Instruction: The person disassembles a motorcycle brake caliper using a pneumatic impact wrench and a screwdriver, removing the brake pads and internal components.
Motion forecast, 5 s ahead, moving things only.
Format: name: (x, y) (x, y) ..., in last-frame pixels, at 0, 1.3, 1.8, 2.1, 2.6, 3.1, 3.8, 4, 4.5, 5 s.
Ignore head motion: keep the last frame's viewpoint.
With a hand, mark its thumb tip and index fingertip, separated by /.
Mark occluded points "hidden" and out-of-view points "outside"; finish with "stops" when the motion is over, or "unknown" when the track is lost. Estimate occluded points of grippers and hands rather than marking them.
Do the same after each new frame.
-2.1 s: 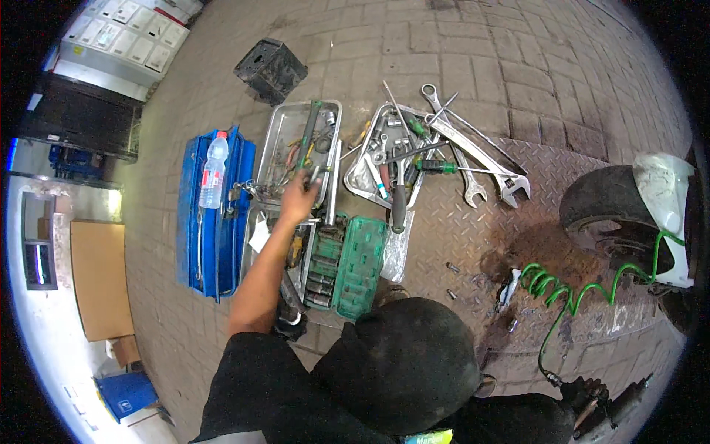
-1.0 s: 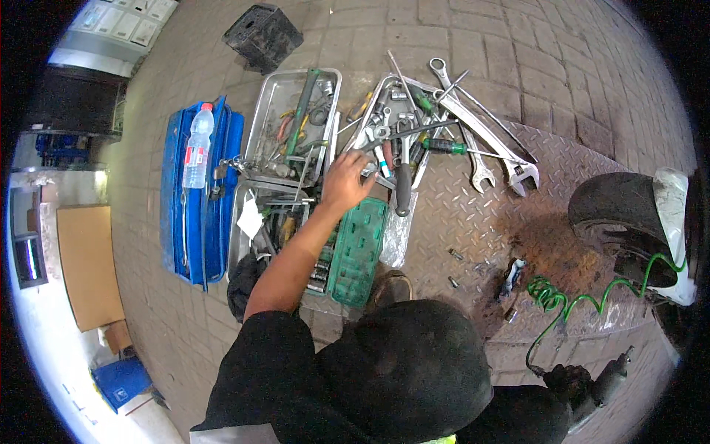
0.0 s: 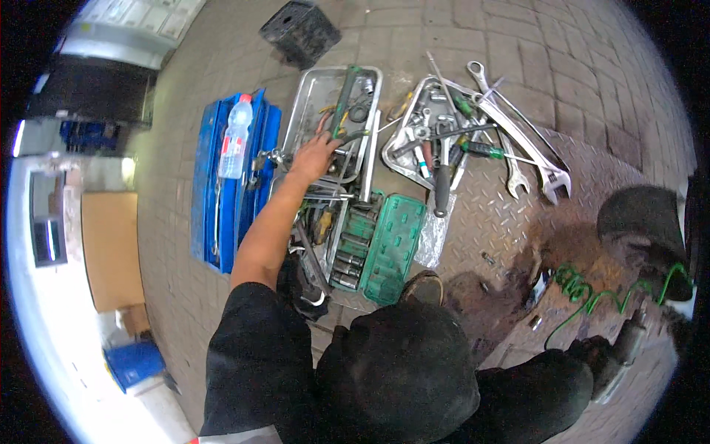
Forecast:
pneumatic impact wrench: (621, 351) (579, 423) (583, 418) (598, 411) (626, 376) (640, 350) (641, 354) (641, 353) (576, 381) (546, 368)
steel socket with adapter: hidden hidden hidden hidden hidden hidden hidden hidden (620, 355) (582, 339)
green coiled air hose: (575, 286) (579, 335) (569, 338) (561, 338) (570, 330) (589, 307) (613, 263) (616, 260) (515, 299) (471, 277)
right hand: (544, 316)/(538, 311) (589, 415)/(596, 401) (576, 419)/(582, 405) (587, 413)/(594, 402) (617, 385)/(627, 379) (637, 365)/(645, 354) (638, 361)/(643, 351) (639, 360)/(644, 354) (566, 375)/(565, 368) (534, 363)/(532, 357)

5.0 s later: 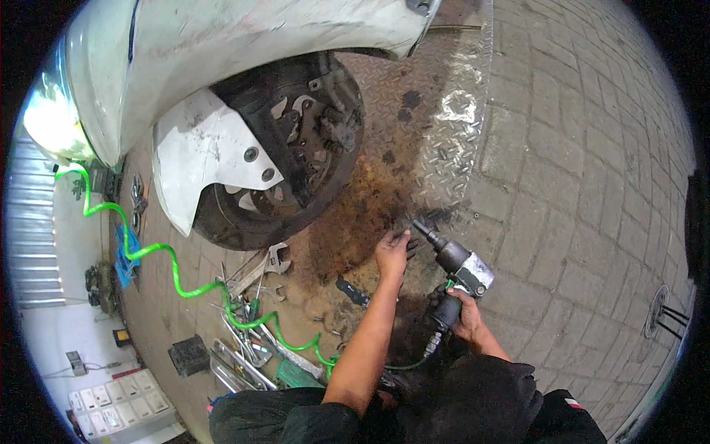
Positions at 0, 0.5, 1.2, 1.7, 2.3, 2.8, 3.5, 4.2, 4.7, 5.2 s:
pneumatic impact wrench: (464, 273) (433, 265) stops
steel socket with adapter: (425, 231) (473, 228) stops
green coiled air hose: (322, 357) (305, 247) stops
brake caliper: (336, 125) (336, 125) (361, 109) (364, 105) (372, 98) (357, 107) (377, 91) (296, 120) (279, 152) (279, 152)
front wheel with white fender: (264, 153) (264, 153) (264, 153) (269, 160) (257, 162) (257, 153) (262, 150) (254, 134) (268, 150) (262, 148)
left hand: (405, 230)/(404, 228) (384, 192)/(382, 196) (188, 222)/(166, 224) (222, 172)/(155, 161) (212, 172)/(143, 171) (219, 163)/(151, 160) (212, 162)/(157, 144) (220, 137)/(153, 126) (194, 140)/(162, 116) (224, 271)/(215, 263)
right hand: (452, 291)/(444, 293) (350, 137)/(373, 96) (350, 131)/(360, 90) (363, 118)/(370, 90) (379, 98)/(380, 83) (351, 125)/(369, 97) (387, 113)/(379, 96) (335, 90)/(338, 89) (346, 104)/(353, 106) (445, 233)/(451, 215)

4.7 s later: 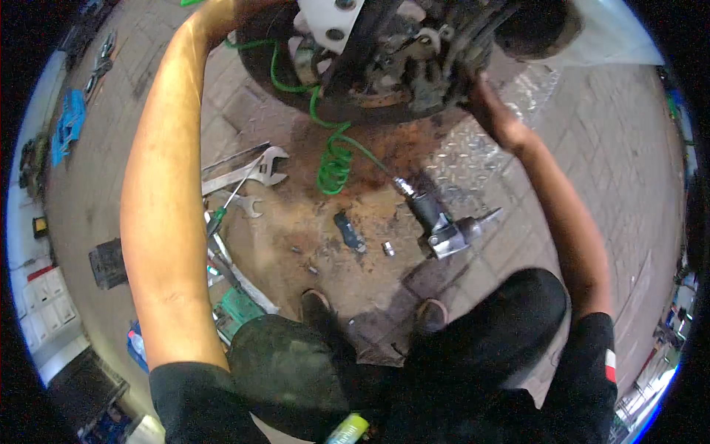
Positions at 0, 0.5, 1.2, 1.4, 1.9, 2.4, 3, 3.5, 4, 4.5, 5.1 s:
thin dark metal tool: hidden hidden hidden hidden hidden hidden (194, 292) (224, 268) (266, 280) (257, 321) (285, 251)
left hand: outside (225, 168)/(215, 154) (219, 305)/(209, 303) (220, 287)/(200, 281) (208, 279)/(191, 274) (187, 269)/(180, 266) (196, 286)/(192, 287) (231, 264)/(226, 263) (282, 294)/(271, 291) (272, 326)/(261, 320) (210, 319)/(218, 337)
right hand: (479, 74)/(456, 69) (462, 211)/(464, 197) (439, 191)/(438, 181) (448, 194)/(447, 183) (456, 197)/(455, 187) (454, 199)/(452, 188) (455, 200)/(455, 188) (424, 206)/(419, 194) (248, 260)/(251, 258) (247, 322)/(245, 317) (285, 261)/(285, 251)

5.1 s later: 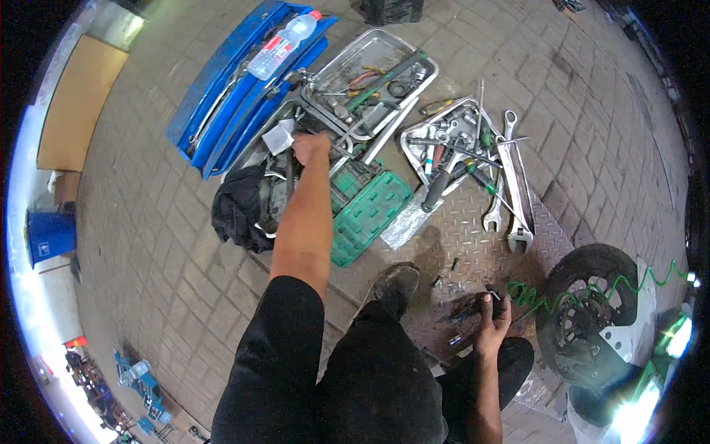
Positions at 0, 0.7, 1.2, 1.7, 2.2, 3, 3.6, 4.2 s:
hex key set in green holder: hidden (397, 228) (406, 241) (414, 269) (420, 300) (419, 279) (409, 280) (355, 220)
silver hex key: hidden hidden (434, 258) (466, 265) (454, 301) hidden hidden hidden
thin dark metal tool: (494, 294) (448, 250) hidden hidden hidden hidden hidden hidden
left hand: (325, 131)/(294, 137) (390, 240)/(381, 227) (414, 254)/(398, 239) (413, 275)/(407, 263) (410, 331)/(419, 272) (422, 299)/(417, 250) (413, 297)/(406, 258) (370, 226)/(350, 203)
right hand: (487, 296)/(488, 289) (406, 250)/(429, 224) (413, 269)/(436, 263) (522, 233)/(492, 248) (463, 294)/(461, 273) (428, 302)/(430, 281) (414, 299)/(419, 282) (406, 302)/(411, 278)

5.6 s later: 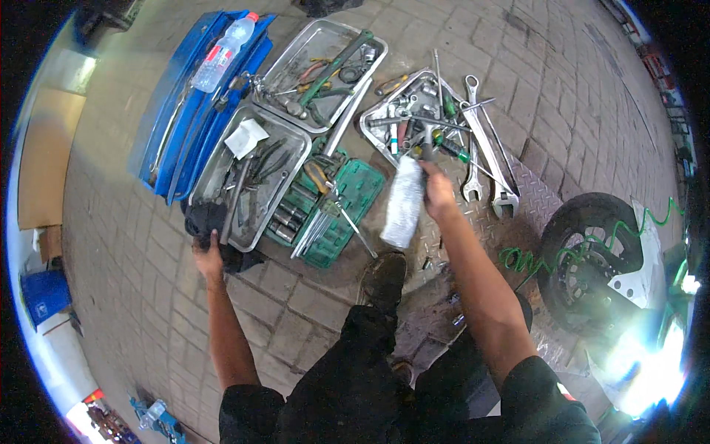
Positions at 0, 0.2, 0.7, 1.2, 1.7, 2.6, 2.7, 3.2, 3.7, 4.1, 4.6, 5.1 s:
brake caliper: hidden hidden hidden hidden hidden (567, 296) (567, 296) (572, 305) (579, 304) (581, 314) (587, 336) (581, 335)
silver hex key: hidden hidden hidden hidden (438, 241) (551, 340) (548, 335) (548, 322) (575, 324) (565, 317) (551, 309) (543, 300)
black rag: (211, 225) (206, 236) (209, 251) (213, 235) (246, 263) stops
black-handled ratchet: (428, 150) (447, 157) (455, 176) (467, 178) stops
clear plastic packet: (404, 202) (427, 222) (423, 228) stops
green-handled screwdriver: (453, 148) (453, 148) (453, 148) (428, 147) (548, 313) (578, 356) (572, 351) hidden hidden hidden hidden hidden
left hand: (215, 231)/(205, 232) (204, 240)/(198, 243) (186, 262)/(184, 262) (217, 241)/(210, 236) (421, 224)/(425, 210) (553, 276)/(547, 282) (563, 269)/(560, 285) (569, 297)/(564, 292) (549, 288)/(563, 285) (566, 313)/(570, 300) (584, 339)/(610, 349) (579, 339)/(601, 353)
right hand: (420, 163)/(415, 163) (446, 178)/(436, 178) (451, 192)/(461, 177) (416, 158)/(407, 151) (482, 305)/(488, 288) (550, 338)/(543, 333) (551, 333)/(539, 327) (548, 317)/(540, 316) (570, 305)/(574, 315) (562, 314)/(556, 319) (546, 313)/(546, 307) (542, 296)/(542, 295)

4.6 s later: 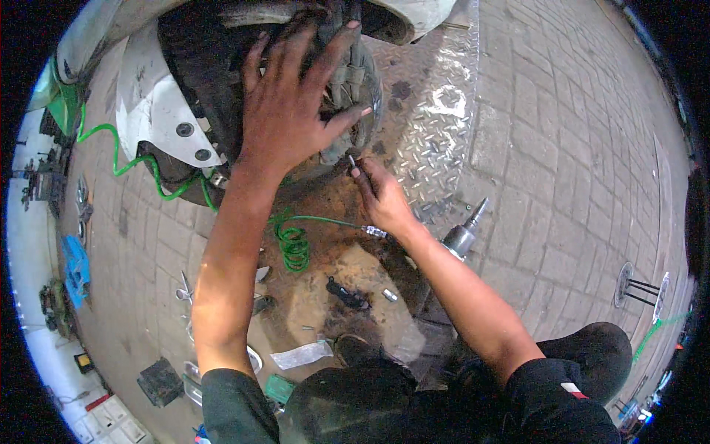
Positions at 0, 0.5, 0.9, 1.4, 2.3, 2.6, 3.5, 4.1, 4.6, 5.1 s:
brake caliper: (342, 124) (351, 129) (355, 118) (351, 117) hidden hidden (361, 131) (355, 115) (349, 111) (425, 118)
silver hex key: (353, 162) (352, 162) (346, 168) hidden hidden hidden (376, 142) (387, 102) (334, 129) (426, 101)
left hand: (362, 109)/(351, 34) (375, 107)/(378, 45) (371, 119)/(372, 59) (356, 132)/(342, 42) (391, 99)/(324, 67) (384, 99)/(317, 83) (331, 164)/(338, 147) (326, 137)/(343, 109) (335, 143)/(341, 128) (408, 147)/(413, 132)
right hand: (356, 178)/(354, 167) (343, 173)/(349, 163) (346, 181)/(349, 163) (350, 183)/(353, 157) (420, 167)/(413, 161) (441, 147)/(435, 144) (386, 132)/(386, 121) (395, 141)/(402, 106) (329, 140)/(338, 106) (433, 114)/(443, 100)

